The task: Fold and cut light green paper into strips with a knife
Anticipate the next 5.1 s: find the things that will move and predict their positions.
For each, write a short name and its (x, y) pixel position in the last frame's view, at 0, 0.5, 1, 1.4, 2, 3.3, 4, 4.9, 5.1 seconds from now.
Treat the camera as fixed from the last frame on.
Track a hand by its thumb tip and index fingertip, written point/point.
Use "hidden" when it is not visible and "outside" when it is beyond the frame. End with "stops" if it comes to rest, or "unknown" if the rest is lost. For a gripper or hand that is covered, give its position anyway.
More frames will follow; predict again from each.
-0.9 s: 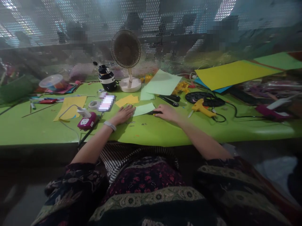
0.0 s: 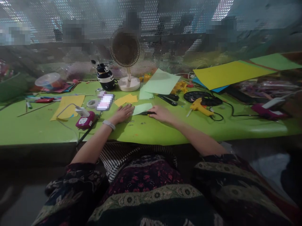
yellow and black utility knife: (151, 113) (149, 115) (144, 114) (141, 115) (139, 116) (174, 116) stops
narrow light green paper strip: (139, 109) (138, 111) (135, 110) (136, 110) (137, 110) (139, 106) (142, 97) (146, 90) (148, 91)
large light green paper sheet: (161, 82) (161, 82) (161, 82) (161, 82) (161, 82) (161, 82) (161, 82) (167, 77) (165, 78)
left hand: (131, 112)/(134, 107) (130, 111)/(130, 105) (128, 112)/(127, 110) (128, 112)/(127, 111) (127, 113)/(128, 111) (128, 111)/(128, 107) (141, 95)/(138, 97) (148, 90)/(147, 86) (145, 88)/(140, 75)
right hand: (149, 116)/(146, 113) (148, 117)/(145, 114) (144, 117)/(142, 115) (142, 118)/(140, 116) (138, 119)/(137, 117) (152, 106)/(151, 97) (152, 98)/(153, 101) (166, 89)/(166, 79) (163, 89)/(160, 81)

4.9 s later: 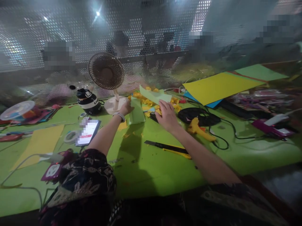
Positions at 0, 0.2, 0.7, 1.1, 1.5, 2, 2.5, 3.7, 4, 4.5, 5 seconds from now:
large light green paper sheet: (155, 97) (153, 99) (137, 138) (125, 155) (127, 145) (132, 142) (131, 144) (131, 143) (131, 144) (131, 147) (122, 146)
left hand: (137, 110)/(136, 105) (133, 109)/(127, 95) (106, 151)/(106, 126) (105, 164)/(102, 165) (117, 144)/(110, 147) (127, 150)/(128, 138) (135, 167)/(136, 146) (126, 132)/(129, 128) (126, 132)/(128, 132) (125, 133)/(126, 136) (125, 133)/(125, 136)
right hand: (156, 111)/(155, 100) (153, 114)/(148, 104) (138, 169)/(123, 165) (138, 167)/(127, 160) (132, 168)/(125, 152) (131, 162)/(131, 145) (147, 128)/(147, 129) (141, 129)/(143, 131) (138, 129)/(143, 130) (141, 127)/(141, 124) (121, 164)/(121, 151)

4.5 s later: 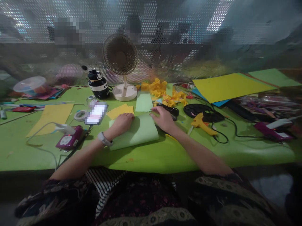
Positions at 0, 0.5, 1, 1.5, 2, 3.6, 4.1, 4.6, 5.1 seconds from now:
large light green paper sheet: (135, 132) (127, 131) (129, 130) (132, 129) (131, 128) (131, 126) (131, 127) (129, 127) (129, 124)
left hand: (132, 118)/(132, 121) (131, 119)/(131, 122) (131, 117)/(132, 120) (130, 120)/(132, 115) (124, 134)/(127, 123) (138, 134)/(129, 139) (133, 140)/(121, 141) unknown
right hand: (149, 114)/(149, 112) (127, 144)/(126, 133) (130, 161)/(125, 138) (130, 161)/(124, 138) (130, 161)/(125, 138) (150, 152)/(145, 132) (149, 152)/(145, 132) (150, 152)/(145, 132) (128, 138)/(135, 139)

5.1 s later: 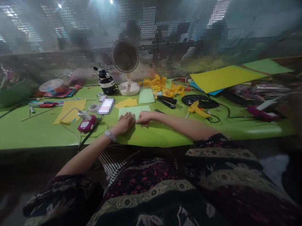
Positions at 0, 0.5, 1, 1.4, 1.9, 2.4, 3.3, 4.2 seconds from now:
yellow and black utility knife: (161, 113) (161, 113) (172, 115) (169, 116) (170, 116) (170, 117) (169, 117) (162, 108)
large light green paper sheet: (134, 113) (136, 114) (136, 114) (134, 114) (134, 113) (135, 113) (135, 114) (132, 104)
left hand: (133, 121)/(134, 115) (133, 121)/(134, 114) (134, 120)/(133, 114) (132, 120)/(131, 113) (131, 120)/(131, 114) (132, 120)/(131, 114) (132, 120)/(131, 114) (131, 112)/(139, 101)
right hand: (134, 123)/(141, 124) (153, 123)/(160, 121) (168, 117)/(169, 117) (168, 120)/(166, 118) (168, 120)/(165, 116) (168, 120)/(164, 117) (166, 120)/(163, 117) (158, 112)/(154, 108)

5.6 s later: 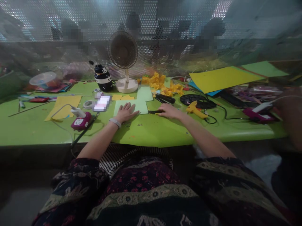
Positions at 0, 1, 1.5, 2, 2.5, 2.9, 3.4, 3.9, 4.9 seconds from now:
yellow and black utility knife: (159, 112) (157, 113) (155, 114) (154, 115) (152, 116) (149, 115) (150, 114) (143, 114) (139, 114)
right hand: (158, 115)/(156, 112) (158, 114)/(152, 112) (157, 115)/(152, 113) (156, 116)/(153, 114) (153, 117)/(151, 115) (150, 117)/(148, 115) (151, 117)/(149, 115) (144, 116)/(143, 114) (139, 117)/(138, 114)

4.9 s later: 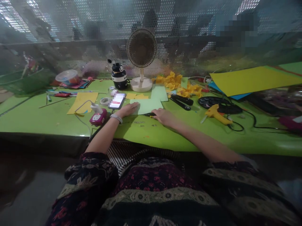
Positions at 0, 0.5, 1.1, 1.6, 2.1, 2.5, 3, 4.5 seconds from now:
yellow and black utility knife: (153, 114) (150, 114) (146, 114) (143, 116) (136, 121) (175, 107) (181, 112) (181, 112)
right hand: (152, 116)/(151, 114) (151, 116)/(149, 114) (149, 117)/(146, 115) (147, 116)/(144, 116) (144, 120)/(138, 119) (176, 109)/(173, 106) (152, 115)/(151, 109) (153, 113)/(154, 117)

